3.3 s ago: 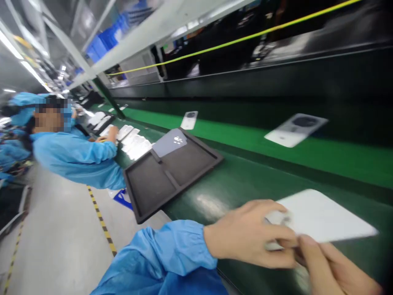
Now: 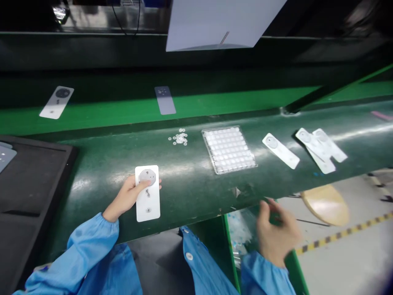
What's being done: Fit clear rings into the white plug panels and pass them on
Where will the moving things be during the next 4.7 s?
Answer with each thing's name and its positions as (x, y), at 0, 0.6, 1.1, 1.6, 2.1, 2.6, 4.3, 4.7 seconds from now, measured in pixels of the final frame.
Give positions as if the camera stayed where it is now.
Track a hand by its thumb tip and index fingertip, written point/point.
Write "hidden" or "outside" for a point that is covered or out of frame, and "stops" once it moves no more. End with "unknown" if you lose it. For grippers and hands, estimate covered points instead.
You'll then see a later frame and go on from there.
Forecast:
white panel with round plug: (147, 193) (153, 193) (155, 184) (154, 186) (154, 193) (157, 195) (142, 120) (133, 101)
white panel with round plug: (165, 100) (165, 100) (165, 100) (165, 100) (165, 100) (165, 100) (94, 100) hidden
small clear ring: hidden hidden hidden (163, 193) (154, 184) (154, 182) hidden hidden
left hand: (154, 181)/(157, 180) (155, 180)/(158, 180) (146, 175)/(149, 167) (149, 182)/(154, 175) (155, 189)/(157, 182) (157, 191)/(150, 165) (127, 101)/(115, 98) unknown
right hand: (258, 202)/(258, 197) (184, 148)/(182, 151) (171, 237)/(166, 226) (163, 196)/(163, 199) (155, 185)/(155, 189) (154, 183)/(156, 187) (143, 125)/(143, 135) (151, 113)/(159, 104)

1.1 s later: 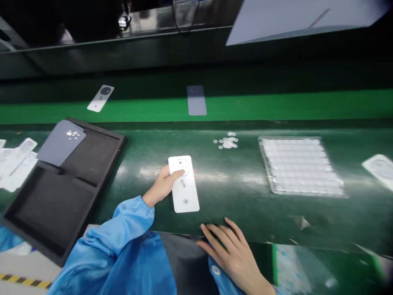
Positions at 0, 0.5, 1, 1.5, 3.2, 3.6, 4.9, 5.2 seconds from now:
white panel with round plug: (184, 184) (185, 181) (187, 181) (189, 185) (206, 101) (144, 93) stops
white panel with round plug: (196, 100) (196, 100) (196, 100) (196, 100) (154, 94) hidden (216, 185) hidden
small clear ring: hidden (203, 194) (196, 182) (196, 180) hidden hidden hidden hidden
left hand: (187, 171)/(188, 164) (189, 179)/(194, 173) (195, 188)/(199, 180) (196, 189)/(193, 162) (182, 94)/(167, 92) unknown
right hand: (203, 240)/(199, 228) (203, 196)/(201, 200) (198, 183)/(195, 187) (197, 181)/(197, 185) (196, 120)/(190, 130) (202, 108)/(212, 99) (244, 205)/(225, 195) unknown

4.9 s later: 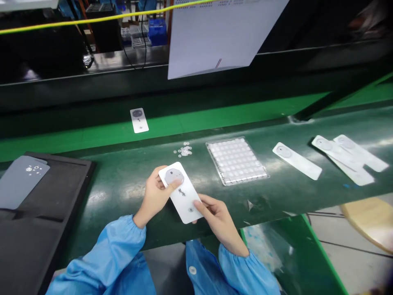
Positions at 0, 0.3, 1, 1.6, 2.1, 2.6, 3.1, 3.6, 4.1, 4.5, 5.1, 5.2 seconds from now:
white panel with round plug: (182, 193) hidden hidden (289, 157) stops
white panel with round plug: hidden hidden (17, 172) (145, 187) (148, 198) (149, 205) (149, 207) (152, 207) (153, 208) (152, 206) (149, 203) (148, 202)
small clear ring: hidden hidden hidden hidden hidden hidden hidden hidden hidden (186, 155) (160, 190) (159, 190)
clear film with blue tab: hidden hidden hidden (156, 182) (151, 184) (154, 188) (156, 193) (283, 234) hidden hidden hidden hidden
left hand: (181, 182)/(171, 170) (117, 179)/(115, 165) (21, 184)/(20, 184) (159, 209)/(168, 199) (156, 184)/(159, 181) (158, 189)/(163, 189) (152, 188)/(158, 194) (151, 184)/(160, 183) (152, 184)/(158, 180) (152, 184)/(145, 170) (161, 193)/(163, 187) (162, 195)/(158, 179)

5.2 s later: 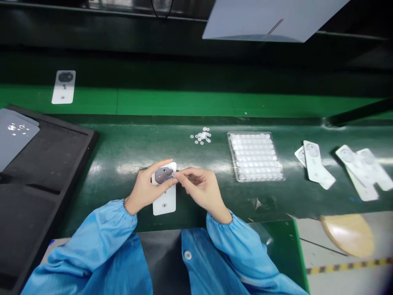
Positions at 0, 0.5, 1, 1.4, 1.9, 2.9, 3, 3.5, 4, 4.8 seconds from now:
white panel with round plug: (164, 188) (166, 187) (166, 188) (160, 189) (170, 93) (166, 89) stops
left hand: (175, 180)/(172, 162) (167, 175)/(161, 150) (166, 174)/(153, 147) (170, 172)/(157, 150) (26, 148)/outside (177, 181)/(174, 169) (174, 177)/(176, 172) (174, 178)/(171, 185) (167, 181)/(167, 185) (163, 177)/(165, 180)
right hand: (174, 175)/(174, 179) (171, 174)/(170, 178) (168, 174)/(180, 174) (168, 198)/(168, 202) (178, 92)/(176, 96) (174, 189)/(167, 190) (175, 189)/(168, 187) (180, 184)/(166, 175) (175, 182)/(168, 180) (174, 180)/(168, 180)

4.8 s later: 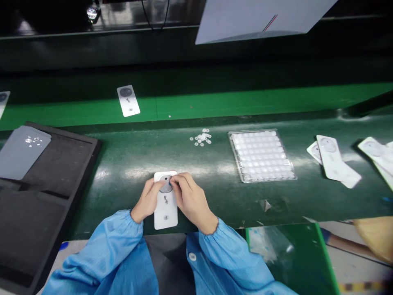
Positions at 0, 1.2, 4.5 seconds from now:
white panel with round plug: (166, 200) (170, 199) (159, 186)
clear film with blue tab: (170, 181) (171, 181) (164, 169)
left hand: (163, 180)/(167, 183) (166, 181)/(169, 188) (166, 170)/(164, 163)
right hand: (174, 183)/(169, 183) (177, 183)/(170, 181) (241, 212)/(243, 200)

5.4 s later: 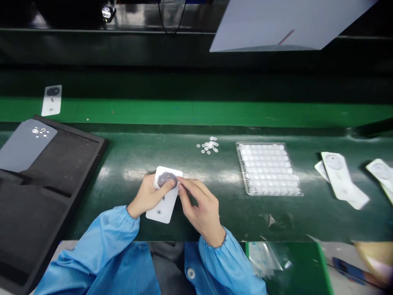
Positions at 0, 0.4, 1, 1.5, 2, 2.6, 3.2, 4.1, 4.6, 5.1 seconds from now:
small clear ring: hidden hidden hidden hidden hidden (189, 172) (176, 182) (174, 178) hidden hidden
clear film with blue tab: (177, 183) (176, 183) (174, 183) (299, 243) hidden hidden hidden hidden hidden hidden
left hand: (176, 182)/(172, 188) (176, 184)/(174, 188) (175, 185)/(174, 188) (175, 182)/(176, 180) (174, 178)/(174, 175) (174, 183)/(175, 173) (178, 188)/(174, 168) (178, 189)/(152, 154) (177, 190)/(154, 156) (173, 178)/(173, 181)
right hand: (182, 188)/(174, 179) (182, 188)/(172, 180) (179, 184)/(175, 183) (294, 239)/(288, 240) (232, 163)/(228, 163) (193, 169)/(191, 179) (177, 182)/(176, 185) (175, 180)/(175, 182) (173, 181)/(183, 186) (165, 210)/(166, 212)

